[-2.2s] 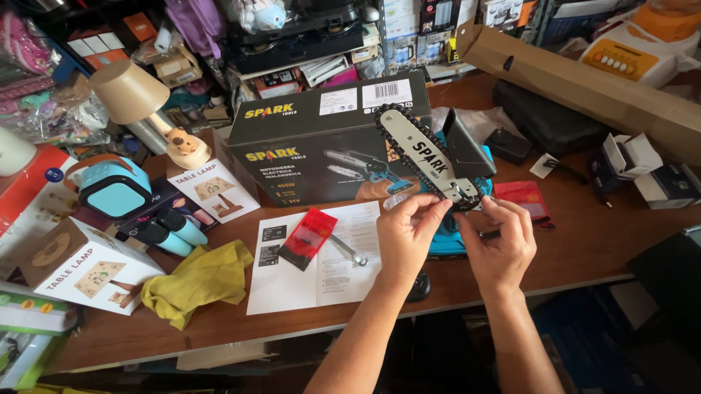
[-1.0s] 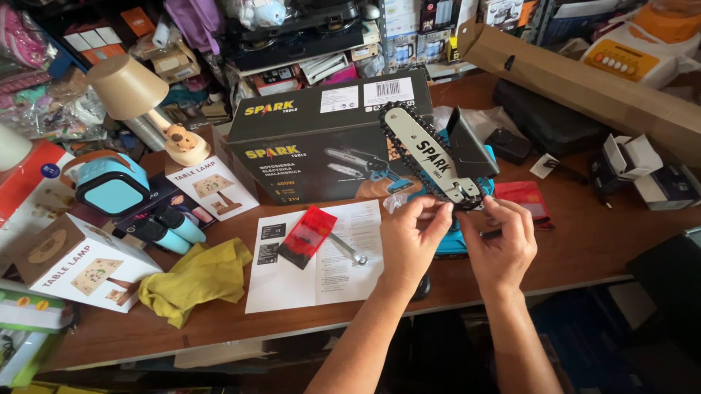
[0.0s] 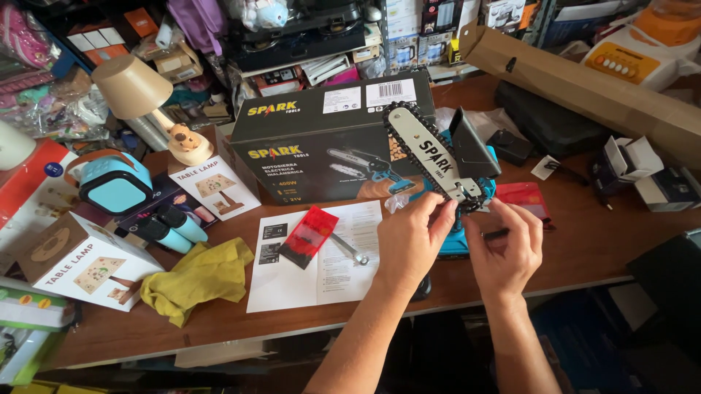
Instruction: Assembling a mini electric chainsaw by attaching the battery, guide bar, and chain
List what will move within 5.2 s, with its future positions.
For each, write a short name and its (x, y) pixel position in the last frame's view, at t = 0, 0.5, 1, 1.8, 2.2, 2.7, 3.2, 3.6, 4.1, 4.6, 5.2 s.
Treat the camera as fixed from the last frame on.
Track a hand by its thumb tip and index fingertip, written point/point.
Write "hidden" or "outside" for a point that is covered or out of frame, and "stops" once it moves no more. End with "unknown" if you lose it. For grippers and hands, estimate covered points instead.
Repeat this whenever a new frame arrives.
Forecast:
teal mini chainsaw body: (460, 197) (461, 194) (461, 195) (462, 196) (459, 197) (438, 205) (445, 203) (447, 202) (450, 199) stops
small screwdriver: (495, 234) (479, 234) (480, 234) (480, 236) (479, 236) (495, 214) (494, 212) (496, 210) (496, 207) (497, 206) hidden
left hand: (453, 204)/(443, 205) (451, 206)/(442, 204) (452, 208)/(442, 208) (448, 212)/(436, 213) (439, 212)/(428, 211) (404, 188)/(392, 169) (425, 172)/(416, 159) (433, 171)/(421, 158) (437, 173)/(427, 161) (441, 183)/(431, 172) (444, 189)/(435, 181)
right hand: (466, 215)/(495, 202) (456, 205)/(471, 199) (459, 206)/(472, 199) (458, 211)/(471, 202) (458, 214)/(472, 203) (471, 196)/(510, 172) (472, 190)/(504, 167) (469, 190)/(510, 163) (470, 193)/(505, 165) (473, 194)/(503, 165) (481, 208)/(489, 203)

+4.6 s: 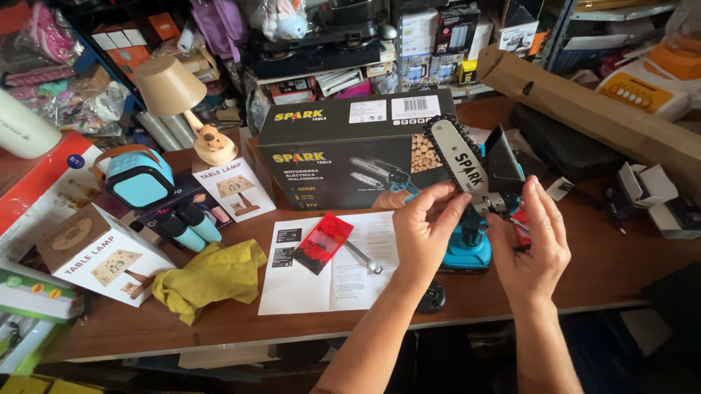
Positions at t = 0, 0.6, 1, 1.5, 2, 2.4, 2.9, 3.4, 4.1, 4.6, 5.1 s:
black saw chain: (449, 173) (449, 178) (447, 178) (445, 179) (444, 179) (442, 180) (440, 178) (434, 179) (436, 177) stops
left hand: (466, 200)/(456, 189) (468, 206)/(460, 198) (472, 216)/(460, 206) (478, 220)/(463, 210) (480, 224)/(462, 216) (477, 224)/(459, 218) (475, 222)/(457, 217) (468, 219)/(452, 213) (485, 207)/(457, 189) (487, 195)/(471, 188) (487, 195)/(472, 193)
right hand: (495, 213)/(530, 187) (500, 227)/(509, 222) (502, 225)/(512, 220) (494, 225)/(508, 220) (497, 227)/(509, 221) (492, 224)/(508, 220) (492, 221)/(506, 223) (491, 221)/(504, 221) (489, 222)/(506, 221) (491, 221)/(504, 220) (494, 222)/(504, 219)

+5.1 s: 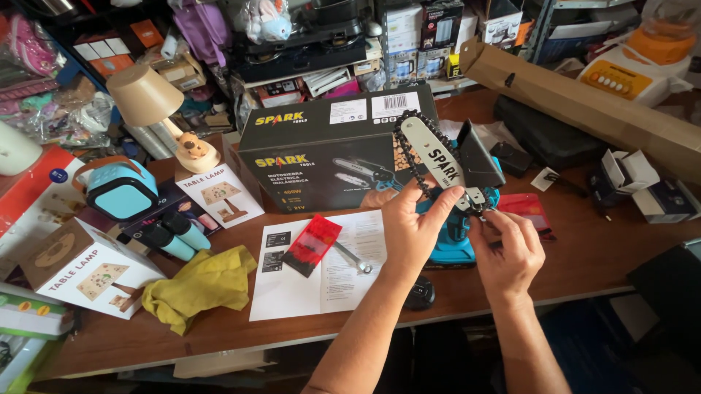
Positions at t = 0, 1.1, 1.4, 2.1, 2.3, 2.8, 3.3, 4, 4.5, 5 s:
small screwdriver: hidden hidden hidden (503, 215) (503, 217) (496, 242) stops

